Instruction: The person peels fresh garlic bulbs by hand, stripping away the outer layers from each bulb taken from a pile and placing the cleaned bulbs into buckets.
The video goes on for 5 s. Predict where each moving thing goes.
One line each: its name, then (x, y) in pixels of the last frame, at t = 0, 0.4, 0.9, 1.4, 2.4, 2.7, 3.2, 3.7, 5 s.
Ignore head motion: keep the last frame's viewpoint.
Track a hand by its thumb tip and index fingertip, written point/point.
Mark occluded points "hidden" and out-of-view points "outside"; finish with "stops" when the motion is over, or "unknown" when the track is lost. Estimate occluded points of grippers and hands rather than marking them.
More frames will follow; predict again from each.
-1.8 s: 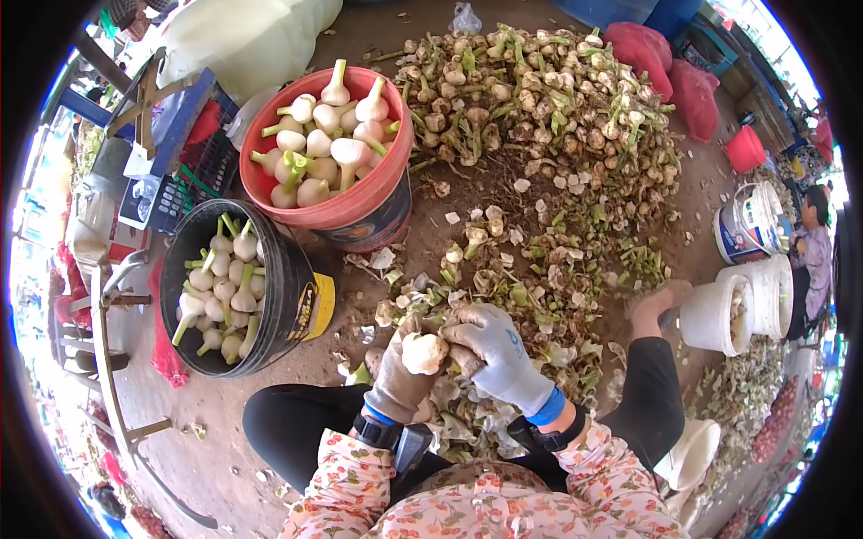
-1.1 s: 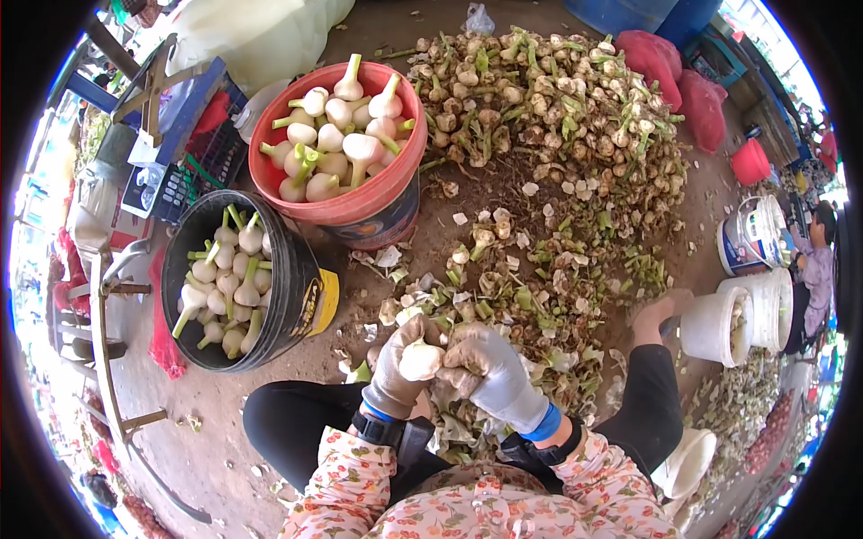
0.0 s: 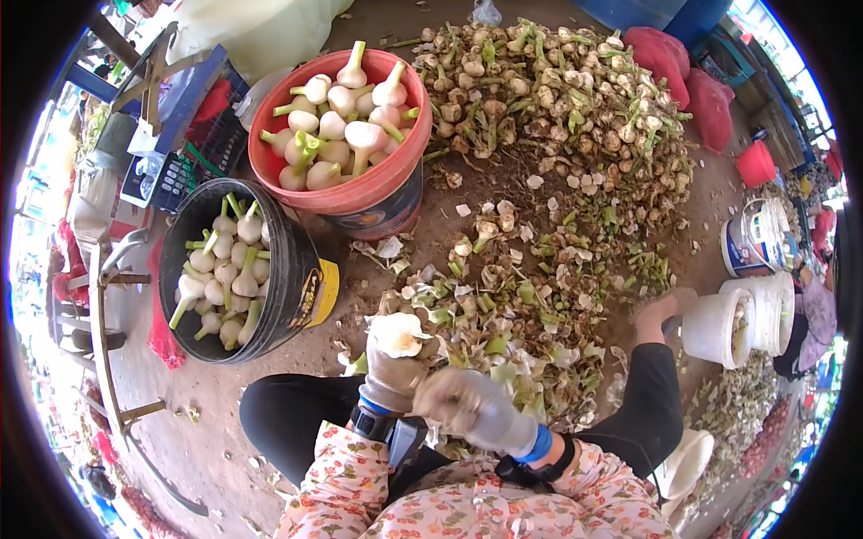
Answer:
garlic bulb: (396, 334) (386, 319) hidden hidden hidden hidden hidden hidden hidden
garlic bulb: (507, 221) (507, 221) (508, 200) (460, 281) (486, 327) (476, 329) (490, 323) (475, 327) (394, 295)
left hand: (393, 324)/(403, 315) (376, 300)/(391, 310) (386, 268)/(404, 265) (469, 311)/(446, 278) (491, 345)/(482, 302) (438, 302)/(478, 299) (468, 325)/(463, 298) (482, 347)/(469, 296) (359, 281)/(381, 279)
right hand: (432, 407)/(433, 398) (430, 395)/(419, 386) (509, 226)/(510, 206) (485, 298)/(473, 290) (499, 320)/(491, 316) (496, 321)/(494, 310) (514, 317)/(505, 314) (512, 335)/(500, 325) (481, 334)/(477, 320)

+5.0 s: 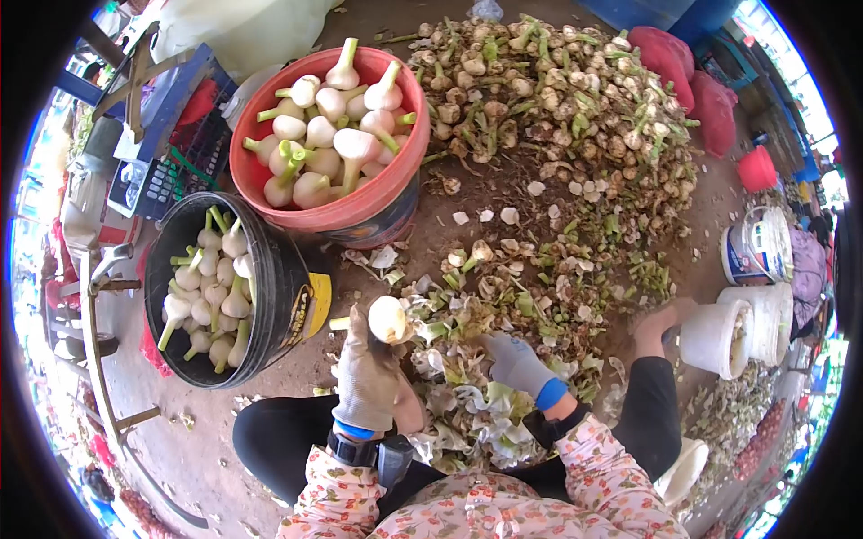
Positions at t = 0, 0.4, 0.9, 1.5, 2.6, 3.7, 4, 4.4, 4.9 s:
garlic bulb: (388, 319) (409, 325) (210, 298) (222, 269) stops
garlic bulb: (481, 252) (481, 252) (480, 250) (456, 326) (463, 346) (460, 329) (453, 331) (464, 366) (453, 352)
left hand: (351, 311)/(375, 306) (376, 313)/(399, 309) (366, 310)/(384, 286) (468, 345)/(453, 306) (465, 364)/(459, 322) (436, 331)/(455, 313) (453, 344)/(435, 304) (464, 396)/(466, 335) (433, 366)/(455, 329)
right hand: (479, 355)/(475, 340) (477, 308)/(462, 318) (482, 264)/(473, 241) (469, 309)/(467, 302) (483, 333)/(470, 322) (485, 330)/(486, 312) (494, 332)/(483, 324) (511, 328)/(496, 330) (488, 352)/(478, 340)

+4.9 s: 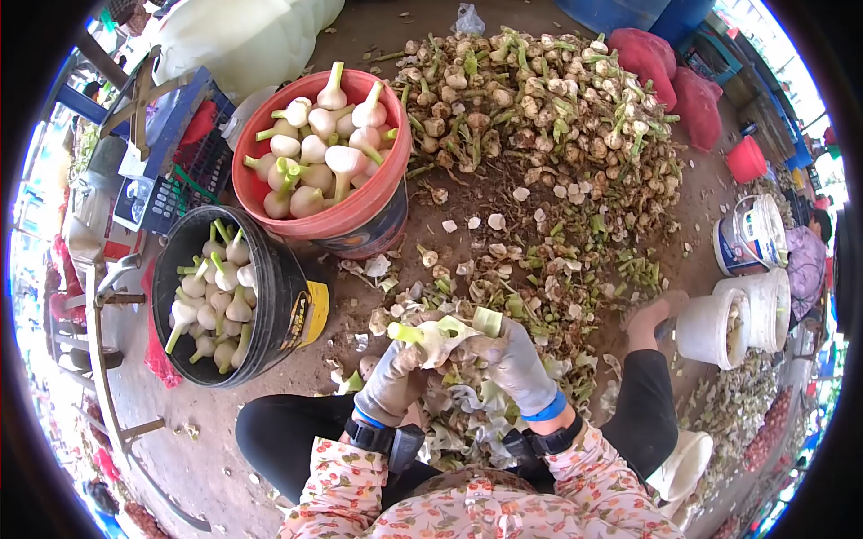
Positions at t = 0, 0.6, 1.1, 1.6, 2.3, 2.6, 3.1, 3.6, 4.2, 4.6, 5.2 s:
garlic bulb: (434, 341) (387, 335) (403, 315) (426, 321) (417, 316) (420, 318) (202, 291) hidden hidden hidden hidden
garlic bulb: (429, 257) (429, 257) (429, 257) (429, 257) (429, 257) (429, 257) (429, 257) (418, 272) (425, 329) (435, 341) (429, 338)
left hand: (414, 351)/(436, 321) (405, 324)/(417, 323) (372, 317)/(388, 305) (422, 330)/(405, 321) (420, 333)/(400, 322) (425, 336)/(407, 325) (253, 313)/(283, 286) (398, 301)/(394, 295) (443, 345)/(425, 312) (452, 355)/(438, 322) (418, 329)/(437, 315)
right hand: (466, 340)/(458, 330) (474, 383)/(459, 372) (498, 362)/(498, 353) (437, 324)/(454, 282) (482, 308)/(492, 271) (452, 315)/(453, 280) (453, 310)/(450, 289) (421, 285)/(420, 262) (432, 315)/(437, 315) (445, 323)/(448, 325) (456, 335)/(451, 323)

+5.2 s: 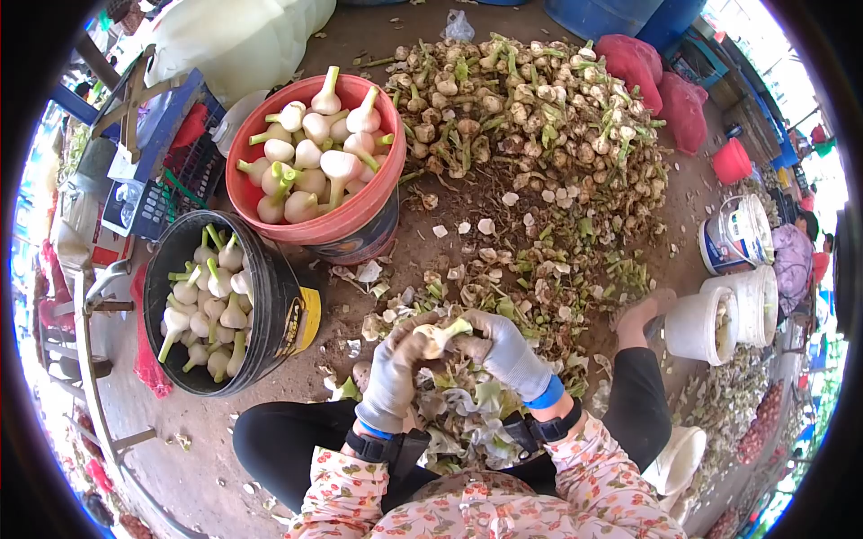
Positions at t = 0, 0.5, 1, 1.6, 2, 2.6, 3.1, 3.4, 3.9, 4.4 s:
garlic bulb: (430, 341) (431, 330) (441, 343) (426, 335) (414, 328) (391, 328) hidden hidden hidden hidden
garlic bulb: (429, 202) (429, 202) (429, 202) (429, 202) (429, 202) (429, 202) (429, 202) (433, 201) (435, 299) (482, 357)
left hand: (419, 332)/(435, 318) (434, 340)/(422, 320) (449, 365)/(439, 322) (405, 327)/(415, 322) (398, 328)/(400, 326) (364, 322)/(385, 317) (357, 297)/(378, 293) (393, 279)/(403, 282) (449, 318)/(425, 289) (494, 372)/(472, 345)
right hand: (455, 337)/(449, 326) (458, 332)/(456, 326) (466, 329)/(464, 291) (448, 356)/(452, 353) (439, 341)/(450, 327) (458, 334)/(457, 315) (436, 230)/(435, 213) (429, 215)/(427, 202) (468, 291)/(464, 258) (492, 348)/(478, 340)

